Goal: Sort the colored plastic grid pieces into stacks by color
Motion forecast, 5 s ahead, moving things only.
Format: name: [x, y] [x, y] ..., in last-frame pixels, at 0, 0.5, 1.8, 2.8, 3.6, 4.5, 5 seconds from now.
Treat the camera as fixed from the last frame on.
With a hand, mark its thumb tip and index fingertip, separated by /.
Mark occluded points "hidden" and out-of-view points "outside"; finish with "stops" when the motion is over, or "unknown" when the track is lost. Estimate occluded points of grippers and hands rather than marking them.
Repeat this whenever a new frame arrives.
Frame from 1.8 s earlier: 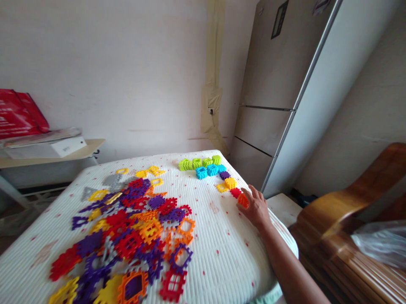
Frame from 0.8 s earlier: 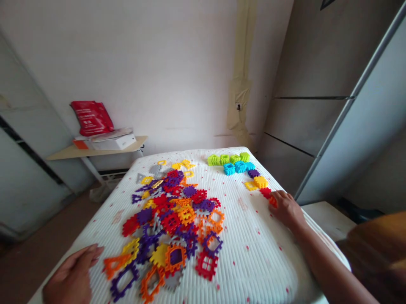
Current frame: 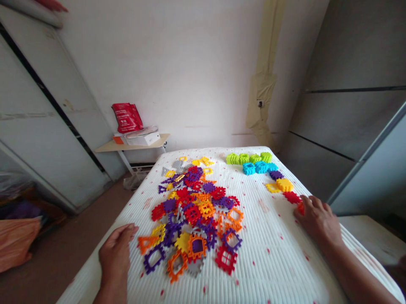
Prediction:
solid yellow grid piece: [183, 241] [183, 241] [183, 241] [183, 241] [197, 228] [208, 206] [230, 192]
left hand: [133, 226]/[131, 225] [134, 226]/[133, 225] [176, 246]/[184, 241] [181, 233]/[189, 229] [188, 225]/[196, 222] [200, 205]/[199, 200] [206, 202]/[206, 195]
right hand: [298, 207]/[300, 200] [281, 218]/[277, 211] [208, 220]/[202, 206] [213, 222]/[208, 207] [212, 223]/[207, 217] [218, 211]/[215, 205] [241, 196]/[238, 196]

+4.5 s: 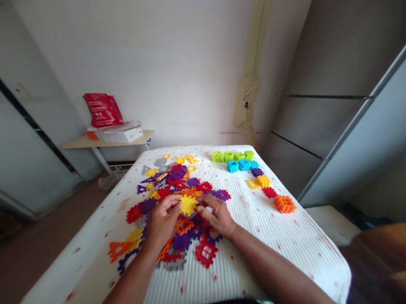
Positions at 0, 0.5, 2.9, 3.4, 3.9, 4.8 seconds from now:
solid yellow grid piece: [188, 204] [214, 190] [261, 176] [264, 179] stops
left hand: [182, 204]/[181, 199] [187, 200]/[189, 194] unknown
right hand: [199, 209]/[197, 204] [223, 193]/[220, 194] [262, 177]/[261, 175] [252, 186]/[249, 186] [250, 186]/[246, 186] [235, 186]/[234, 188]

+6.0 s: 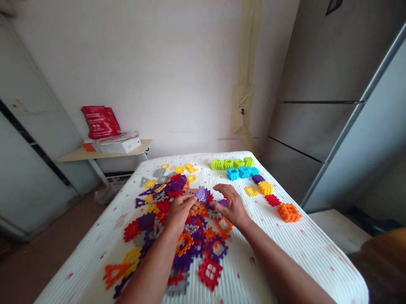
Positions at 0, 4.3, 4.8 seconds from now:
solid purple grid piece: [202, 194] [257, 178] [257, 178]
right hand: [212, 202]/[213, 190] [238, 178]/[238, 178] [237, 180]/[236, 180]

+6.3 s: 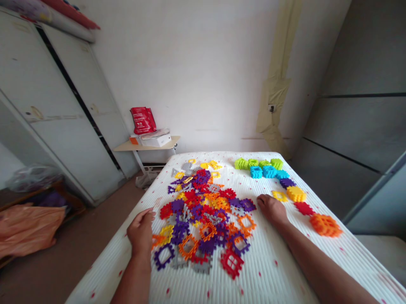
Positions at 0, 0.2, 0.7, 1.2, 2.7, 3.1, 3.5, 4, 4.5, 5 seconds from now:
left hand: [152, 212]/[151, 209] [151, 212]/[150, 210] [152, 212]/[150, 209] [150, 213]/[149, 211] [157, 217]/[156, 213] [167, 216]/[164, 208] [176, 216]/[177, 204] [188, 206]/[193, 202] [167, 202]/[167, 199] [177, 207]/[179, 203]
right hand: [260, 200]/[259, 203] [260, 200]/[258, 203] [260, 201]/[259, 203] [260, 201]/[258, 203] [249, 188]/[247, 197] [238, 209]/[237, 195] [233, 193]/[232, 187] [240, 202]/[235, 196] [248, 204]/[244, 204] [248, 204]/[244, 204]

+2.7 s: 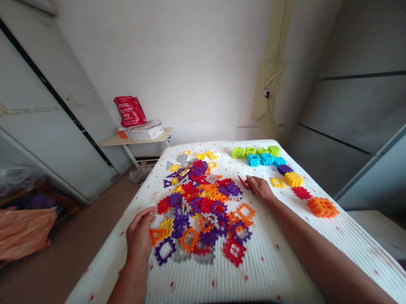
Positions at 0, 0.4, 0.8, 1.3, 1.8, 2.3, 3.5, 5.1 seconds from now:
purple open-frame grid piece: hidden hidden hidden hidden [214, 178] [214, 178] hidden [266, 169]
left hand: [154, 212]/[153, 209] [165, 211]/[161, 203] [174, 210]/[175, 198] [186, 199]/[191, 195] [164, 196]/[163, 193] [175, 201]/[177, 196] unknown
right hand: [248, 176]/[246, 186] [237, 198]/[236, 185] [232, 183]/[230, 177] [239, 191]/[234, 185] [247, 193]/[243, 193] [247, 193]/[243, 193] [247, 192]/[243, 193] [270, 173]/[267, 171]

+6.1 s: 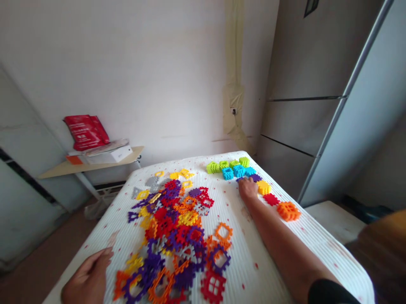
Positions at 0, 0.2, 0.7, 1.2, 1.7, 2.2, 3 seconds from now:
solid purple grid piece: [195, 193] [195, 193] [195, 193] [195, 193] [195, 199] [195, 206] [200, 212]
left hand: [108, 252]/[107, 254] [114, 251]/[113, 251] [140, 229]/[142, 226] [198, 191]/[195, 184] [193, 204]/[193, 192] [194, 215]/[192, 202] [198, 217]/[199, 198]
right hand: [243, 184]/[240, 185] [233, 184]/[231, 185] [219, 196]/[216, 197] [220, 195]/[216, 195] [220, 195]/[216, 195] [203, 208]/[201, 204] [198, 214]/[196, 211]

